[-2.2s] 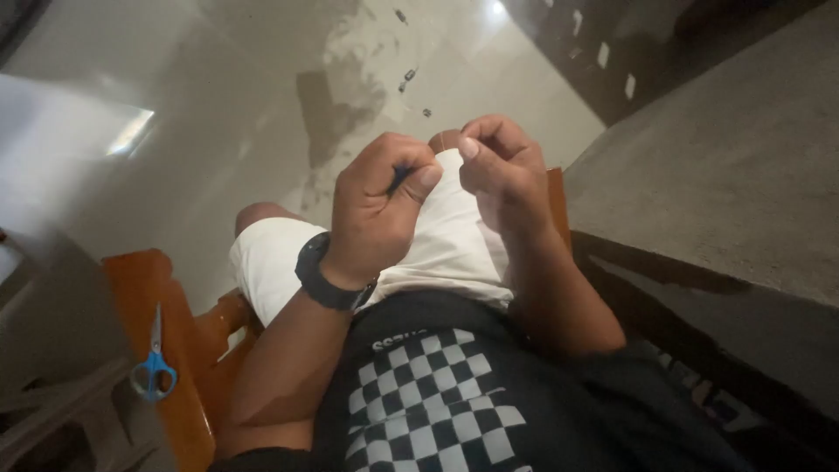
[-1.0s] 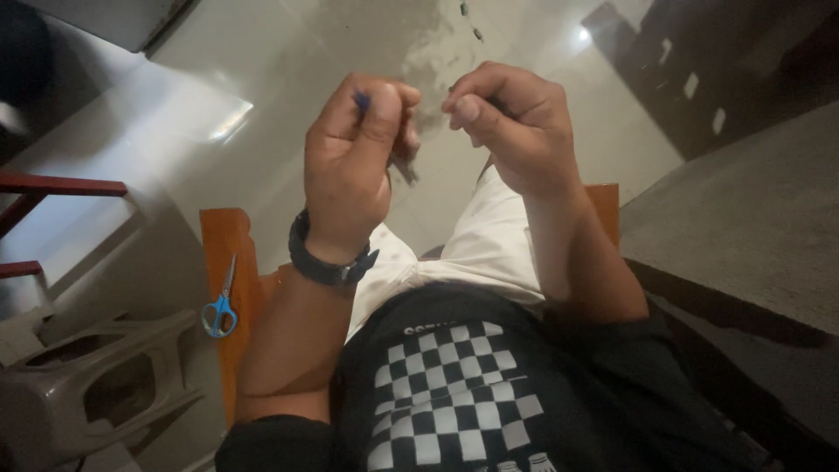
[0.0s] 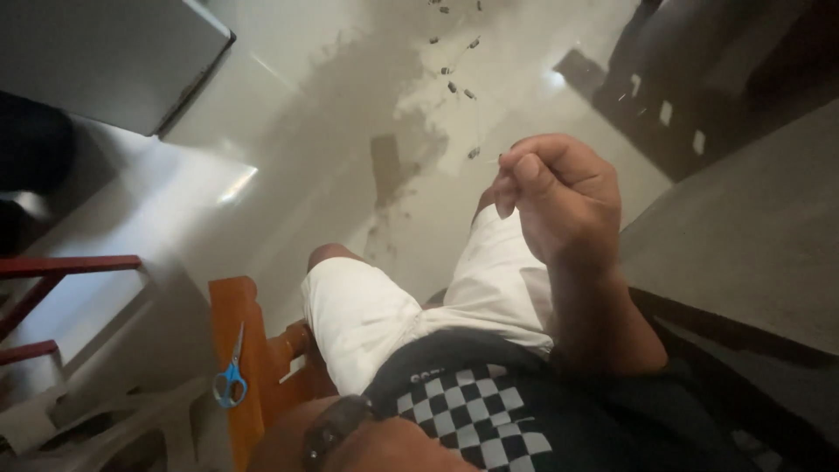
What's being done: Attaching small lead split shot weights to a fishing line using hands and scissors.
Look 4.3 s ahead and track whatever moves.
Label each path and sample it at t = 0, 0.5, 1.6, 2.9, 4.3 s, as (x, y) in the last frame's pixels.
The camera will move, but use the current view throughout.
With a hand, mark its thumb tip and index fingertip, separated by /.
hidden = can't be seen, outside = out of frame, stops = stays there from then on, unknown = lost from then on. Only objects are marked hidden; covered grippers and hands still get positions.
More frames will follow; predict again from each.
blue-handled scissors: (232, 370) (232, 370) (234, 350) (412, 258) (431, 231)
fishing line with lead weights: (461, 94) (476, 88) (462, 99) (459, 110) (458, 117)
left hand: outside (313, 326)/(304, 300) (235, 365)/(227, 345) (395, 291)/(411, 254) (407, 263)/(430, 231)
right hand: (524, 160)/(502, 160) (512, 148)/(497, 154) (526, 152)/(517, 173) (539, 158)/(524, 181) (515, 169)/(508, 178)

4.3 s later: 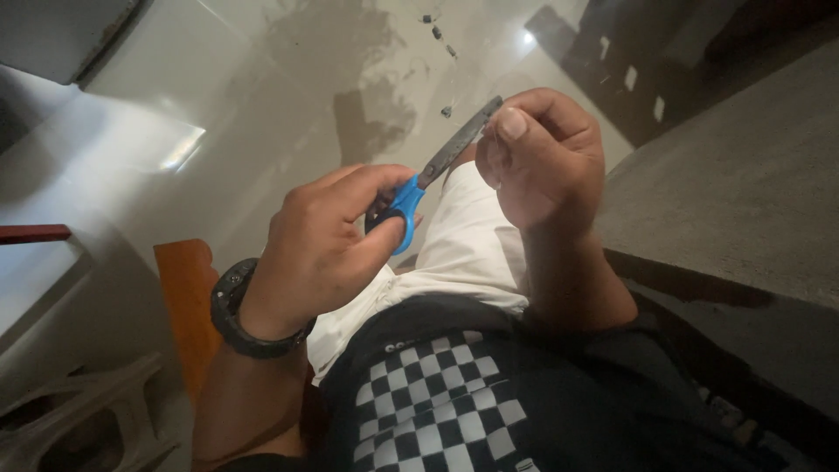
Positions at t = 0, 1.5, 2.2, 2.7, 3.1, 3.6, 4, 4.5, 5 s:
blue-handled scissors: (419, 185) (192, 340) (204, 346) stops
blue netting needle: hidden hidden hidden (394, 281) (420, 193) (387, 218) (341, 280) (312, 329) (315, 343)
fishing line with lead weights: (448, 55) (420, 87) (409, 96) (404, 55) (443, 45) (392, 100) (346, 130) (311, 166) (304, 193)
left hand: (390, 222)/(415, 188) (199, 359)/(189, 356) (331, 460)/(370, 451) (344, 216)/(364, 207) (421, 94)/(439, 120) (405, 153)/(407, 158) (353, 225)/(361, 225) (322, 286)/(324, 292) (325, 306)/(326, 309)
right hand: (510, 118)/(501, 128) (472, 95)/(461, 100) (484, 109)/(472, 117) (522, 121)/(527, 105) (535, 124)/(523, 95) (545, 135)/(538, 122) (483, 165)/(489, 152) (450, 192)/(442, 180) (431, 184)/(412, 178)

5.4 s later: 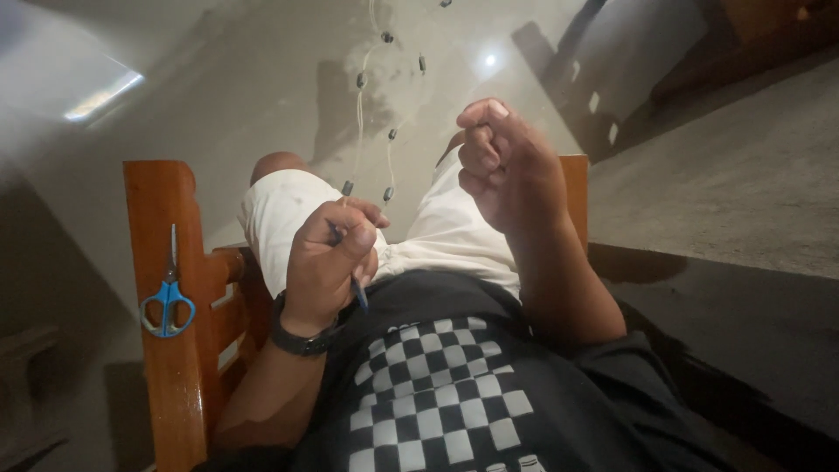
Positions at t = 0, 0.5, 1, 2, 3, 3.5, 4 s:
blue netting needle: (353, 273) (356, 272) (379, 257) (418, 208) (544, 155) (548, 147) (462, 223)
fishing line with lead weights: (372, 98) (372, 97) (395, 91) (513, 16) (474, 47) (481, 18) (497, 15)
left hand: (366, 228)/(364, 235) (373, 230)/(372, 236) (397, 203)/(400, 208) (447, 215)/(450, 190) (564, 171)/(563, 122) (554, 159)/(563, 132) (479, 232)/(485, 212)
right hand: (499, 113)/(467, 115) (476, 134)/(445, 124) (505, 141)/(478, 136) (650, 159)/(635, 148) (604, 153)/(594, 153) (545, 154)/(536, 149) (580, 109)/(565, 110)

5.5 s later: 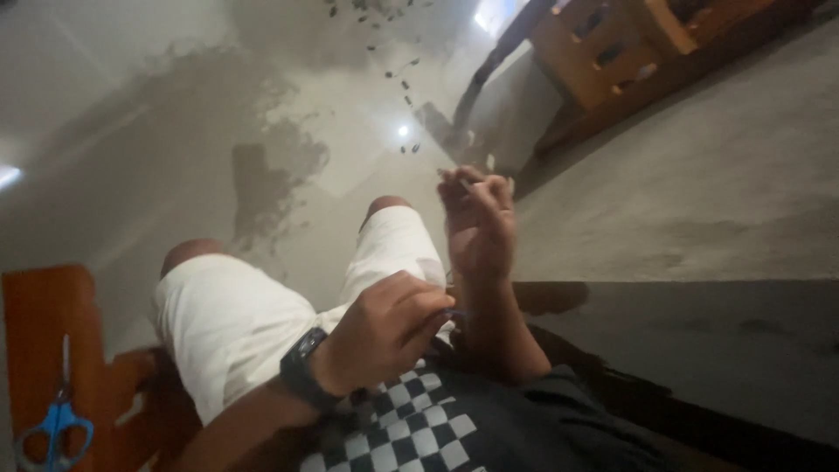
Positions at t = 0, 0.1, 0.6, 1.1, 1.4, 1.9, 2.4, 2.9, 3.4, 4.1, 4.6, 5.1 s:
blue netting needle: (439, 313) (447, 316) (444, 333) (366, 307) (291, 237) (271, 231) (295, 317) (310, 311) (323, 307) (312, 296) (306, 290) (303, 287)
fishing line with lead weights: (406, 97) (412, 93) (417, 104) (415, 111) (416, 113) (412, 118) (406, 118) (401, 116) (405, 115) (394, 115) (392, 117) (401, 113)
left hand: (446, 316)/(450, 302) (447, 318)/(453, 306) (443, 331)/(451, 319) (372, 299)/(390, 298) (279, 252)/(278, 239) (278, 225)/(274, 214) (309, 314)/(323, 297) (297, 302)/(315, 276) (328, 312)/(342, 300) (333, 302)/(314, 340) (316, 289)/(309, 312) (301, 292)/(315, 295)
right hand: (478, 190)/(480, 193) (466, 192)/(478, 193) (463, 196)/(478, 196) (464, 203)/(473, 201) (454, 210)/(464, 208) (468, 213)/(475, 212) (472, 211)/(482, 207) (478, 214)/(489, 210) (476, 200)/(491, 197) (456, 200)/(472, 197) stops

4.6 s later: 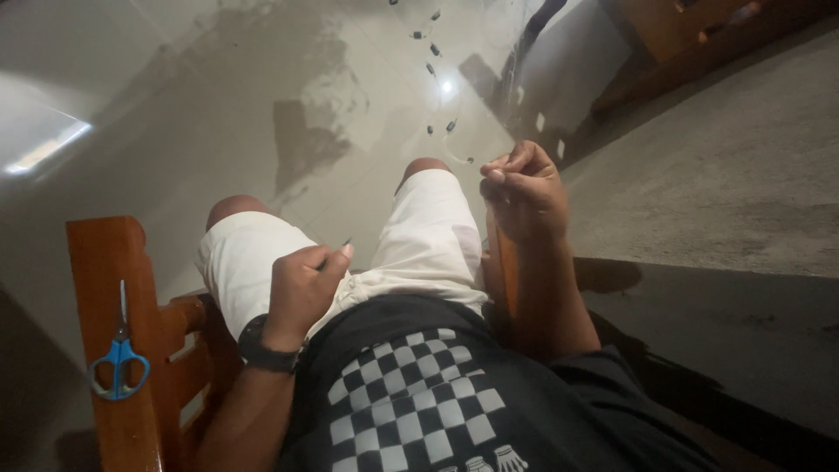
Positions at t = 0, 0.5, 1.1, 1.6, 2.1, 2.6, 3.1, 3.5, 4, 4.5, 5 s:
blue netting needle: (338, 253) (335, 250) (331, 247) (336, 257) (361, 253) (356, 294) (360, 300) (360, 301) (141, 262) (143, 239) (416, 182)
fishing line with lead weights: (431, 69) (443, 65) (450, 113) (448, 114) (435, 118) (403, 104) (398, 111) (396, 119) (472, 90) (462, 70) (487, 77)
left hand: (347, 252)/(340, 274) (332, 256)/(346, 259) (340, 255)/(348, 240) (342, 268)/(360, 241) (358, 248)/(360, 293) (362, 264)/(377, 311) (369, 271)/(383, 318) (363, 270)/(384, 308) (105, 276)/(121, 232) (119, 239)/(150, 187) (415, 196)/(431, 160)
right hand: (493, 168)/(507, 168) (497, 165)/(513, 163) (509, 156)/(529, 157) (511, 152)/(528, 157) (494, 155)/(512, 153) (447, 133)/(470, 130) (439, 130)/(460, 126) (444, 128)/(464, 128) (527, 153)/(537, 151) (534, 167)/(548, 165) (533, 191)/(547, 194)

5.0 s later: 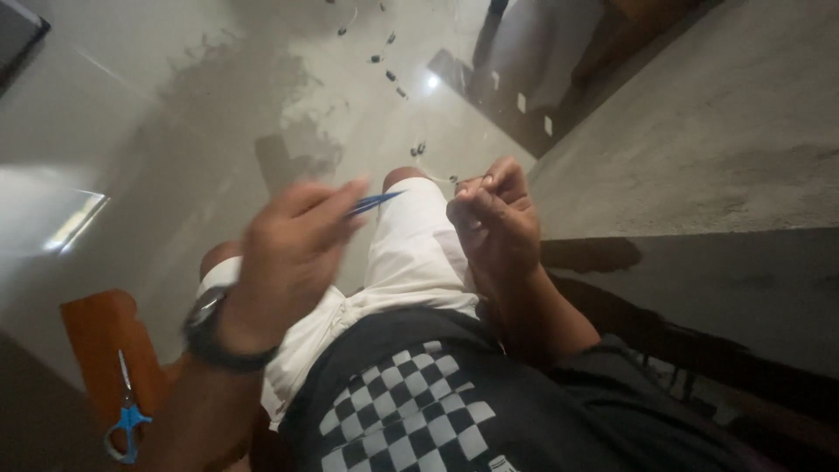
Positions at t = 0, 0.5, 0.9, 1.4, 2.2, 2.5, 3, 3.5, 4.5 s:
blue netting needle: (351, 210) (416, 195) (427, 194) (366, 215) (307, 323) (356, 344) (339, 233) (424, 197) (412, 293)
fishing line with lead weights: (400, 90) (413, 84) (395, 100) (404, 92) (382, 73) (376, 74) (395, 80) (390, 95) (383, 96)
left hand: (355, 223)/(361, 185) (422, 203)/(429, 184) (430, 198)/(438, 184) (396, 218)/(392, 211) (325, 317)/(326, 275) (368, 337)/(383, 322) (343, 241)/(351, 212) (442, 217)/(438, 185) (417, 270)/(430, 260)
right hand: (475, 194)/(490, 194) (507, 210)/(505, 209) (509, 212)/(507, 216) (524, 208)/(510, 201) (485, 157)/(487, 154) (468, 156)/(475, 151) (479, 171)/(486, 158) (473, 203)/(481, 187) (471, 181)/(480, 173)

